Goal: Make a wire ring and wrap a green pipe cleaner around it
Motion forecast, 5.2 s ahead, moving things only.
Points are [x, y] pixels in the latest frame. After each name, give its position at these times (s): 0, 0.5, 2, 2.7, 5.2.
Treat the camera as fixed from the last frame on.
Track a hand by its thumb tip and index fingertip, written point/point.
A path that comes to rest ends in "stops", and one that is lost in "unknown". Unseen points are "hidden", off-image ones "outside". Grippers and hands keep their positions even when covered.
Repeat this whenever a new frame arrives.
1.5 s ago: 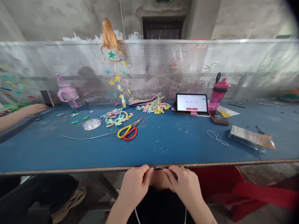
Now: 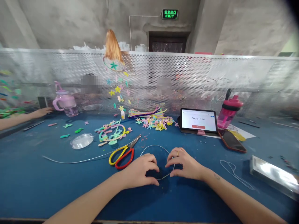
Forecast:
bundle of pastel pipe cleaners: [148, 113] [148, 113] [148, 113] [147, 112] [150, 100]
left hand: [159, 181]/[160, 173] [151, 152]/[148, 159] [142, 147]/[138, 154] [141, 146]/[138, 154] [140, 148]/[138, 155]
right hand: [170, 173]/[167, 168] [168, 128]/[167, 132] unknown

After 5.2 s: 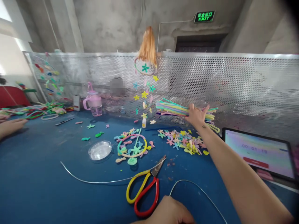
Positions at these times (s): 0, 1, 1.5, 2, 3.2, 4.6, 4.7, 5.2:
silver wire ring: [197, 212] [197, 212] [197, 212] [197, 212] [197, 212] [197, 195] [195, 194] [200, 208]
bundle of pastel pipe cleaners: [186, 113] outside [248, 216] [243, 216] [226, 200] stops
left hand: outside outside/[217, 218] [207, 209]/[214, 197] [202, 205]/[202, 199] outside outside outside unknown
right hand: [188, 116]/[190, 108] outside/[247, 206] outside/[274, 212] outside outside unknown

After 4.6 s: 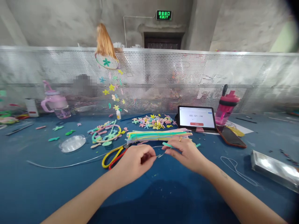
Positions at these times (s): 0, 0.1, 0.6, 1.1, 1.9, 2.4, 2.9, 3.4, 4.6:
silver wire ring: [158, 152] [156, 151] [157, 157] [156, 161] [154, 149] [151, 150] [145, 147] [146, 152] [147, 150]
green pipe cleaner: [180, 146] [180, 149] [170, 156] [169, 158] [178, 144] [162, 159] [147, 157] [164, 161] [164, 165]
left hand: [154, 160]/[154, 163] [151, 153]/[151, 157] [149, 156]/[150, 162] [149, 158]/[154, 163] [143, 153]/[149, 150] [142, 150]/[147, 148] [128, 148]/[132, 146] [133, 153]/[137, 150] [136, 152]/[139, 149]
right hand: [166, 150]/[164, 151] [163, 153]/[162, 154] [159, 159]/[158, 158] [166, 158]/[155, 161] [175, 148]/[163, 145] [157, 154]/[158, 157] [137, 148]/[142, 153] [145, 152]/[146, 153] [146, 155]/[142, 143]

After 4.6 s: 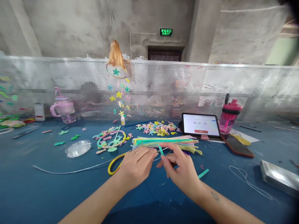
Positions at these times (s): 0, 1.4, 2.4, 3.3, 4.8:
silver wire ring: [155, 157] [155, 158] [157, 159] [159, 158] [165, 161]
green pipe cleaner: [182, 169] [184, 170] [184, 165] [179, 158] [184, 160]
left hand: [154, 155]/[157, 153] [152, 156]/[157, 154] [155, 155]/[159, 154] [156, 160]/[159, 157] [161, 160]/[160, 163]
right hand: [163, 158]/[159, 147] [160, 158]/[157, 152] [165, 157]/[159, 150] [164, 155]/[160, 158] [167, 157]/[164, 159]

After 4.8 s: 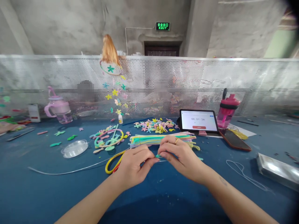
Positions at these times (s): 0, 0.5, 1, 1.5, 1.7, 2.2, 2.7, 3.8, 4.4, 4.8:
silver wire ring: [159, 159] [155, 165] [152, 167] [154, 169] [157, 170] [163, 171] [164, 173] [162, 173] [159, 165] [158, 166]
green pipe cleaner: [178, 157] [173, 158] [171, 156] [170, 153] [172, 154] [177, 155] [176, 158] [175, 162] [176, 148] [175, 150]
left hand: [155, 158]/[154, 162] [152, 156]/[152, 157] [147, 154]/[152, 152] [147, 157]/[154, 156] [149, 159]/[156, 159] [160, 162]/[163, 160] [163, 168]/[162, 167] [168, 177]/[156, 165] [152, 149]/[150, 153] [151, 155]/[158, 154]
right hand: [161, 154]/[159, 157] [158, 158]/[154, 160] [158, 153]/[154, 156] [158, 156]/[156, 158] [159, 158]/[158, 162] [163, 162]/[168, 164] [164, 162]/[169, 166] [163, 160]/[172, 172] [165, 147]/[169, 154] [162, 154]/[166, 160]

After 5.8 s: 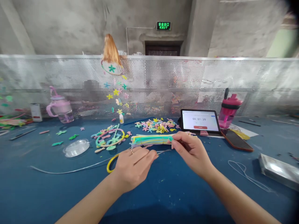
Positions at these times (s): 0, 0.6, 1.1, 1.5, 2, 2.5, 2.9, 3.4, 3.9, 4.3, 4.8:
silver wire ring: [158, 153] [157, 153] [157, 153] [158, 154] [159, 155] [159, 157] [161, 160] [160, 160] stops
green pipe cleaner: [178, 144] [175, 151] [175, 153] [175, 155] [175, 150] [178, 153] [179, 155] [179, 157] [178, 156] stops
left hand: [154, 155]/[156, 154] [155, 158]/[158, 157] [155, 159]/[158, 157] [155, 159]/[159, 156] [158, 160]/[160, 158] [159, 161]/[160, 159] [159, 162]/[161, 160] [156, 161]/[160, 160] [155, 163]/[157, 162] [154, 167]/[158, 163] [154, 167]/[159, 164]
right hand: [173, 143]/[170, 145] [165, 151]/[160, 147] [167, 151]/[161, 149] [165, 152]/[159, 152] [168, 148]/[162, 152] [166, 152]/[166, 162] [169, 169]/[164, 162] [164, 162]/[163, 163] [164, 161]/[165, 164] [162, 162]/[163, 165] [162, 162]/[165, 167]

